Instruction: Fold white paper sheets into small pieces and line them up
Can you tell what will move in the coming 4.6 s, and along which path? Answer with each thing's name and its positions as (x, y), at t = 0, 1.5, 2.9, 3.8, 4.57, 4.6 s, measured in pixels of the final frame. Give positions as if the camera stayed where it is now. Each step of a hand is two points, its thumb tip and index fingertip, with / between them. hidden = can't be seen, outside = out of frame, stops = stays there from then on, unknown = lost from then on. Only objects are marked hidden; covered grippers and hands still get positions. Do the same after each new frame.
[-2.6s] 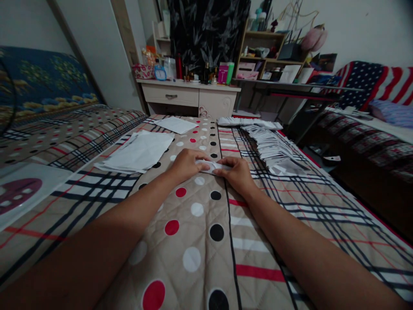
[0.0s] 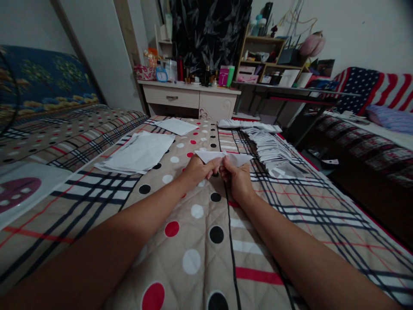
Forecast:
folded white paper with gray print: (223, 158) (219, 158) (217, 166) (292, 174) (280, 173) (276, 173)
left hand: (223, 158)/(216, 170) (207, 150)/(211, 160) (208, 161)/(206, 162) (197, 154)/(196, 161) stops
right hand: (223, 155)/(223, 168) (219, 162)/(221, 168) (229, 166)/(227, 164) (298, 169)/(300, 171) (271, 173)/(271, 167) (264, 172)/(264, 167)

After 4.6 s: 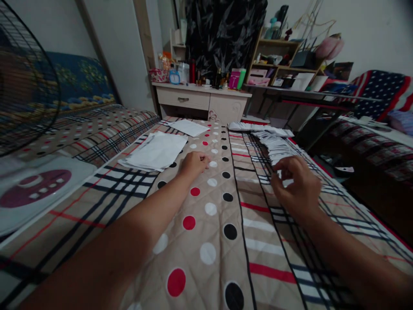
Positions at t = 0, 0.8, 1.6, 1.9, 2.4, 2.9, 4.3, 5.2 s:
folded white paper with gray print: (286, 177) (300, 181) (297, 179) (290, 176) (288, 172) (298, 181) stops
white paper sheet: (157, 151) (157, 151) (157, 151) (157, 151) (157, 151) (157, 151) (161, 148) (199, 172)
left hand: (207, 158)/(208, 162) (208, 158)/(208, 162) (208, 159)/(208, 163) (209, 159)/(208, 163) (209, 158)/(208, 163) (208, 158)/(209, 162) (162, 166)/(164, 157) (221, 203)/(217, 199)
right hand: (275, 175)/(274, 171) (305, 182)/(301, 181) (299, 176)/(298, 177) (292, 173)/(291, 175) (292, 174)/(285, 173) (236, 178)/(231, 173) (227, 182)/(223, 183) (223, 187)/(214, 184)

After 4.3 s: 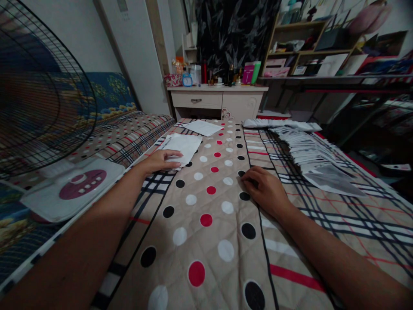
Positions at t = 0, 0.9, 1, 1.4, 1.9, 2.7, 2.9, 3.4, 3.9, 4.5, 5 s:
white paper sheet: (180, 149) (217, 171) (220, 173) (231, 177) (232, 165) (229, 169) (231, 169) (226, 171) (228, 174) (235, 166) (230, 165)
left hand: (182, 165)/(183, 157) (241, 202)/(237, 198) (238, 212)/(239, 194) (210, 182)/(221, 179) (215, 170)/(206, 150) (228, 178)/(224, 161) (217, 170)/(216, 159) (230, 187)/(232, 170) (206, 173)/(219, 167) (222, 177)/(231, 170) (223, 177)/(225, 176)
right hand: (246, 181)/(242, 182) (242, 187)/(233, 183) (246, 183)/(237, 183) (257, 181)/(248, 175) (253, 170)/(255, 178) (231, 174)/(234, 161) (249, 165)/(250, 158) (233, 180)/(231, 167) (257, 174)/(244, 159) (257, 171)/(245, 164) (239, 177)/(237, 179)

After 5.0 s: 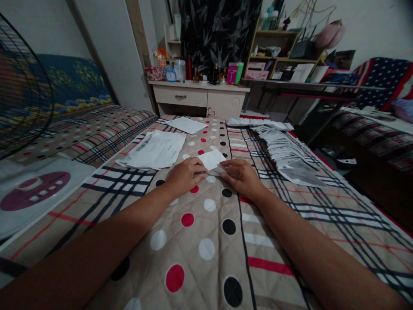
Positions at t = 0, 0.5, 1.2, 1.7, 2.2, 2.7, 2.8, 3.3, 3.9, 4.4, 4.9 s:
white paper sheet: (212, 162) (213, 161) (212, 160) (211, 160) (206, 162) (206, 162) (207, 162) (207, 162) (209, 160) (207, 161) (204, 161)
left hand: (206, 174)/(208, 173) (203, 173)/(213, 176) (200, 173)/(208, 166) (198, 171)/(200, 169) (205, 178)/(206, 180) (195, 175)/(204, 169) (197, 171)/(202, 166) (202, 171)/(204, 173) (202, 173)/(208, 173) (201, 174)/(201, 170) (205, 176)/(210, 173)
right hand: (221, 174)/(220, 176) (225, 171)/(215, 166) (223, 170)/(229, 153) (228, 171)/(222, 170) (229, 176)/(215, 167) (225, 175)/(216, 168) (225, 174)/(216, 168) (221, 177)/(212, 173) (212, 179)/(206, 175) (215, 179)/(206, 176) (212, 175)/(209, 166)

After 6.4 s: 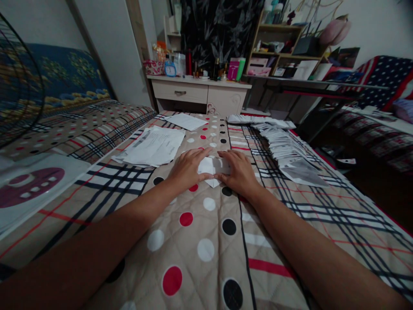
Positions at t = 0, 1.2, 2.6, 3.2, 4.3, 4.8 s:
left hand: (211, 176)/(213, 148) (205, 169)/(208, 158) (205, 163)/(201, 157) (198, 175)/(204, 173) (196, 169)/(209, 172) (209, 185)/(208, 181)
right hand: (216, 174)/(218, 154) (230, 165)/(224, 153) (225, 165)/(228, 165) (231, 176)/(225, 173) (237, 170)/(229, 169) (217, 184)/(215, 169)

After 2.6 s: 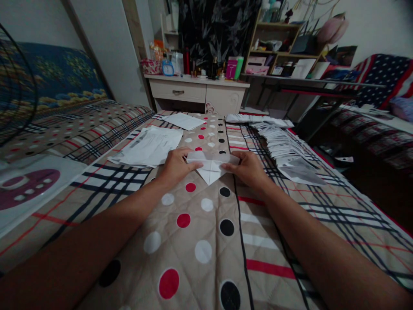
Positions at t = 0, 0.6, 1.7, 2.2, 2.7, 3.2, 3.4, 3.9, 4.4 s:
white paper sheet: (211, 165) (211, 168) (213, 167) (210, 166) (210, 166) (208, 163) (210, 155) (207, 161) (207, 163)
left hand: (203, 163)/(199, 157) (196, 175)/(201, 173) (194, 169)/(207, 172) (207, 185)/(206, 181) (197, 178)/(191, 180) (199, 172)/(197, 166) (202, 166)/(197, 142) (205, 158)/(202, 163) (211, 163)/(204, 167)
right hand: (223, 165)/(226, 165) (229, 176)/(223, 173) (235, 170)/(227, 169) (214, 184)/(213, 169) unknown

